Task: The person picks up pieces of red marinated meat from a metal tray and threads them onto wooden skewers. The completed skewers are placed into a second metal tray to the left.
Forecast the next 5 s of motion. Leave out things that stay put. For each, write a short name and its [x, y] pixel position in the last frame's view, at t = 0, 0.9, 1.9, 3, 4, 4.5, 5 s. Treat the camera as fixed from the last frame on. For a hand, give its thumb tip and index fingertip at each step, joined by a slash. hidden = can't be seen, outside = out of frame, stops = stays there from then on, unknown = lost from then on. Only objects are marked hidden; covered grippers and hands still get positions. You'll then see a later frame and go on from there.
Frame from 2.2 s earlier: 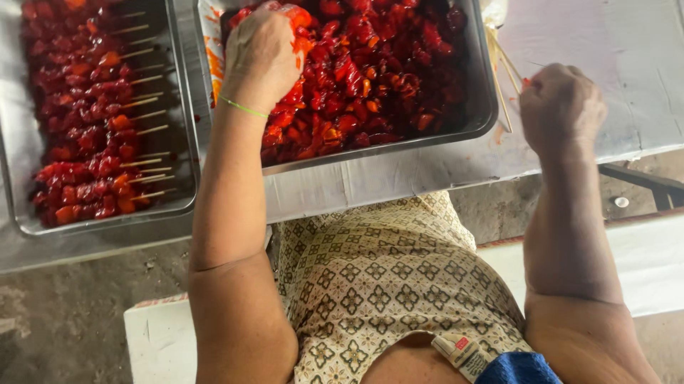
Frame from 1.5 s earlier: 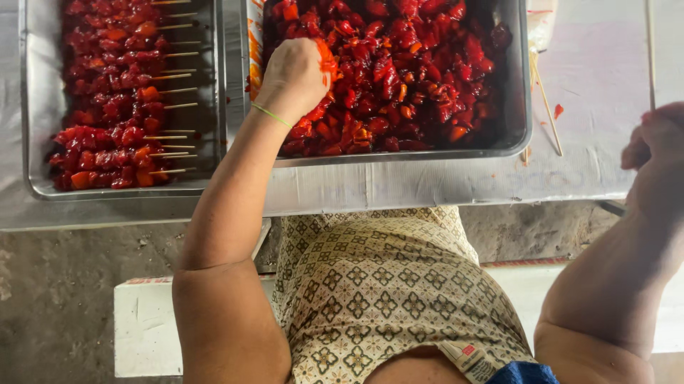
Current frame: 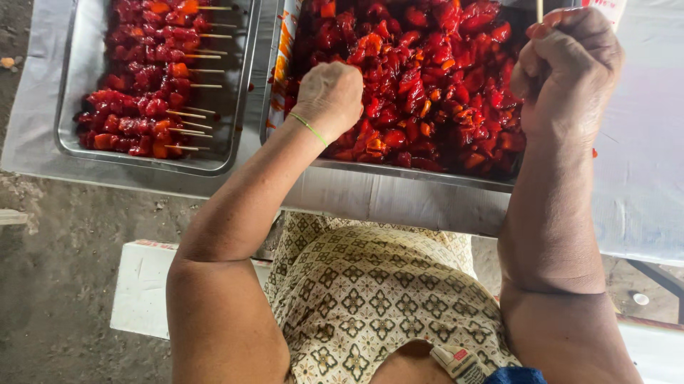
wooden skewer: [540, 11] [523, 13] [402, 20] [377, 56] [390, 62] [406, 30] [415, 20]
orange chunk of marinated fat: hidden [368, 84] outside outside [371, 19] [411, 43] [433, 57]
left hand: [352, 101]/[347, 98] [347, 111]/[352, 106] outside outside [366, 12]/outside [388, 24]/outside [432, 45]/[439, 39]
right hand: [547, 35]/[553, 26] [532, 40]/[540, 31] [455, 95]/[446, 81] [426, 110]/[415, 107] [420, 110]/[412, 107] [440, 81]/[438, 78] [444, 74]/[441, 71]

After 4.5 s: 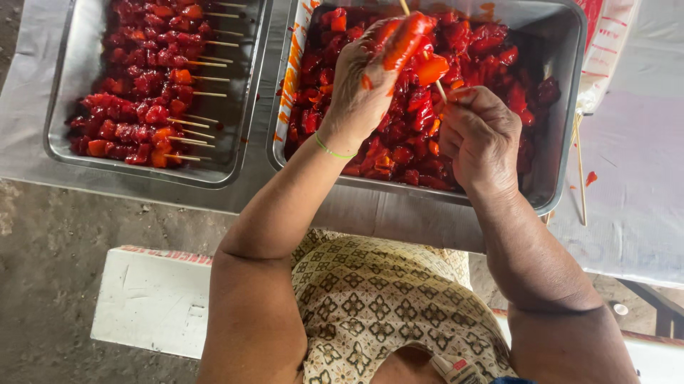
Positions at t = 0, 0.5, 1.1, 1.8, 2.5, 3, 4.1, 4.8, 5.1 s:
wooden skewer: [425, 55] [434, 47] [484, 45] [513, 30] [409, 67] stops
orange chunk of marinated fat: [431, 69] [450, 84] [489, 60] [513, 56] [444, 100] [443, 99] [427, 102] [429, 102] [434, 101]
red marinated meat piece: hidden hidden hidden [417, 60] [349, 20] [354, 30] [366, 26] stops
left hand: [410, 49]/[422, 26] [451, 73]/[457, 68] unknown
right hand: [453, 107]/[452, 104] [458, 100]/[456, 97] [503, 79]/[506, 79] [527, 77]/[535, 76] [466, 111]/[462, 108] [464, 110]/[465, 116] [445, 112]/[442, 110] [448, 111]/[445, 115] [453, 111]/[451, 117]

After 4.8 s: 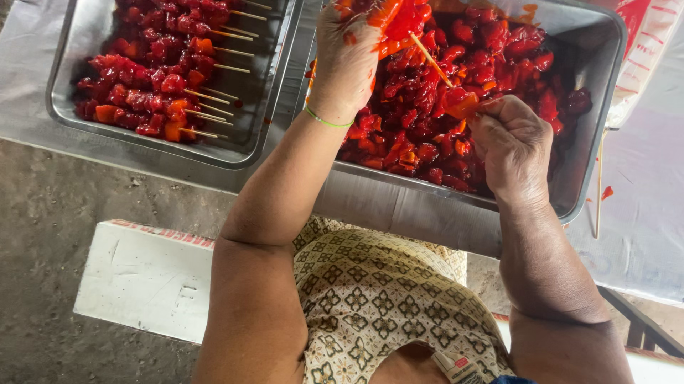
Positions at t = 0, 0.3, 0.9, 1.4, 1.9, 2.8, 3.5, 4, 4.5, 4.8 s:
wooden skewer: [438, 68] [441, 69] [436, 71] [431, 74] [448, 59] [539, 51] [517, 38] [440, 73] stops
orange chunk of marinated fat: [461, 103] [465, 102] [457, 105] [453, 110] [464, 103] [542, 76] [524, 82] [475, 108] stops
red marinated meat piece: [406, 21] [406, 20] [404, 22] [404, 28] [462, 71] [539, 51] [517, 47] [453, 84] stops
red marinated meat piece: hidden hidden hidden hidden hidden hidden [408, 30] [383, 25] [388, 29] [391, 31]
left hand: [387, 3]/outside [384, 6]/[389, 4] [383, 11]/[391, 5] [383, 9]/[407, 4] [445, 70]/[463, 45] [426, 92]/[423, 91] [402, 11]/outside [365, 3]/[363, 21] unknown
right hand: [479, 114]/[476, 119] [484, 115]/[481, 121] [474, 117]/[471, 118] [468, 123]/[462, 124] [478, 121]/[477, 117] [551, 95]/[557, 93] [537, 100]/[540, 95] [496, 120]/[494, 129] stops

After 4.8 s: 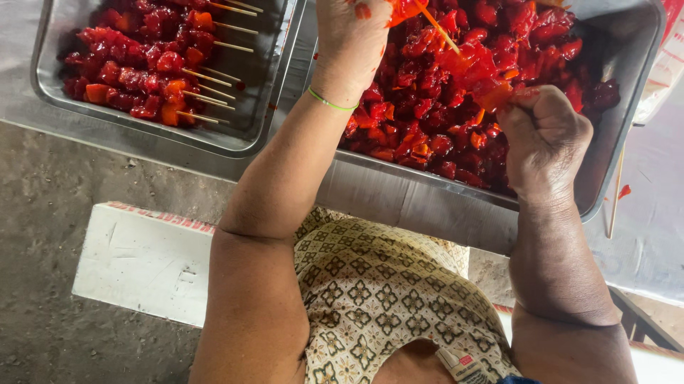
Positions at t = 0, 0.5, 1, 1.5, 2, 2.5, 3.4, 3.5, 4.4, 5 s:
wooden skewer: [458, 52] [464, 52] [462, 47] [455, 51] [445, 59] [458, 54] [595, 43] [599, 41] [596, 48] [601, 45]
orange chunk of marinated fat: [493, 94] [494, 93] [487, 91] [484, 94] [470, 100] [479, 97] [600, 60] [604, 58] [599, 59] [605, 59]
red marinated meat piece: [472, 66] [475, 66] [471, 60] [466, 65] [455, 73] [469, 74] [595, 42] [599, 40] hidden hidden
red marinated meat piece: [406, 9] [418, 4] [419, 7] [421, 11] [419, 25] [464, 51] hidden hidden hidden hidden
left hand: outside/[377, 12] outside outside outside/[407, 5] [410, 1]/outside [450, 40]/[476, 6] [405, 76]/[409, 71] [401, 53]/[419, 39] [427, 107]/[432, 99] [405, 40]/[405, 36]
right hand: [516, 110]/[512, 118] [513, 109]/[506, 111] [507, 108]/[504, 107] [501, 107]/[499, 115] [489, 116]/[484, 116] [490, 112]/[487, 111] [612, 83]/[616, 82] [615, 82]/[619, 81] [613, 84]/[612, 77] [617, 85]/[619, 80]

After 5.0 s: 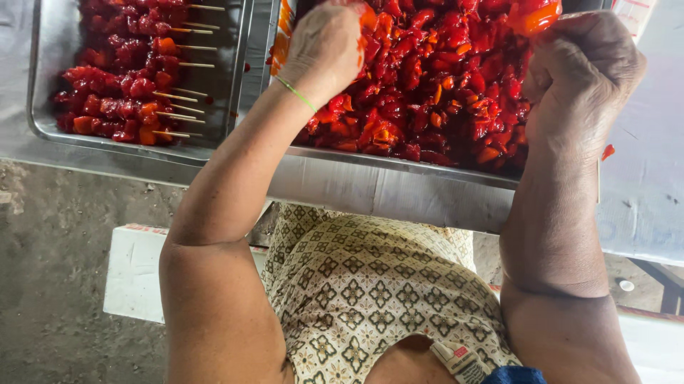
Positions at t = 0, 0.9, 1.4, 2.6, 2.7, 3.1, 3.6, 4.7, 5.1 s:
wooden skewer: [528, 4] outside [410, 14] [433, 3] [430, 5] [428, 13] [426, 15] [411, 26] [422, 16]
orange chunk of marinated fat: [535, 17] [502, 29] [452, 52] [470, 44] [469, 46] [469, 49] [467, 48] [452, 59] [462, 55]
red marinated meat piece: hidden [491, 4] [429, 30] [449, 19] [446, 22] [446, 27] [444, 26] [428, 38] [439, 32]
red marinated meat piece: hidden outside [393, 2] outside outside outside outside [392, 9] [405, 1]
left hand: [354, 36]/[352, 32] outside outside outside outside outside outside outside outside
right hand: [554, 41]/[553, 36] [522, 50]/[522, 45] [476, 65]/[469, 56] [493, 61]/[484, 50] [491, 61]/[483, 52] [492, 62]/[484, 54] [494, 66]/[486, 60] [477, 71]/[470, 65] [485, 70]/[476, 65]

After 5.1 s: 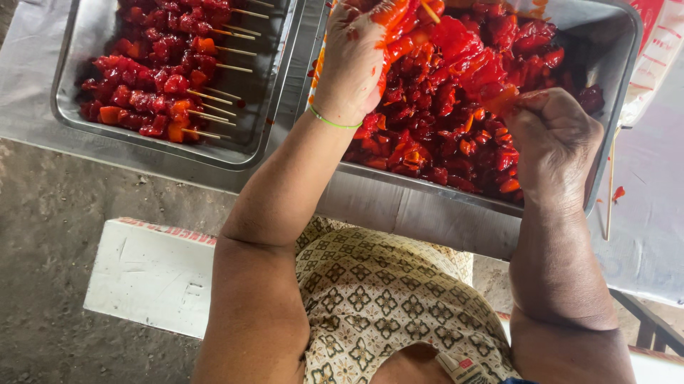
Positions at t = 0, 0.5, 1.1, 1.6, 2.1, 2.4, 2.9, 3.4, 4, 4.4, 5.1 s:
wooden skewer: [469, 58] [451, 65] [440, 65] [437, 65] [441, 63] [449, 54] [450, 47] [446, 53] [444, 65] [438, 65] [436, 66]
orange chunk of marinated fat: [501, 98] [485, 103] [470, 105] [464, 104] [465, 102] [470, 93] [463, 87] [461, 96] [461, 103] stops
red marinated meat piece: [483, 75] [466, 81] [453, 83] [450, 83] [454, 81] [461, 75] hidden hidden [452, 85] stops
red marinated meat piece: [456, 42] [436, 51] [431, 51] [431, 56] [438, 54] hidden hidden hidden [443, 67] [439, 67] [432, 59]
red marinated meat piece: [406, 16] [394, 14] [399, 15] [411, 15] [427, 20] [431, 14] [438, 14] [432, 18] [413, 15] [403, 10] [411, 7]
left hand: outside outside [393, 4]/outside outside [421, 23]/outside [456, 43]/[467, 25] [464, 60]/[480, 52] [462, 50]/[481, 38] [431, 34]/[459, 18] [431, 32]/[454, 29] outside
right hand: [521, 115]/[514, 109] [507, 118]/[500, 112] [488, 120]/[483, 121] [480, 120]/[475, 118] [480, 117]/[478, 117] [481, 109]/[480, 106] [478, 116]/[473, 102] [474, 115]/[468, 103] [475, 118]/[469, 110] [473, 122]/[470, 117] [479, 122]/[471, 116]

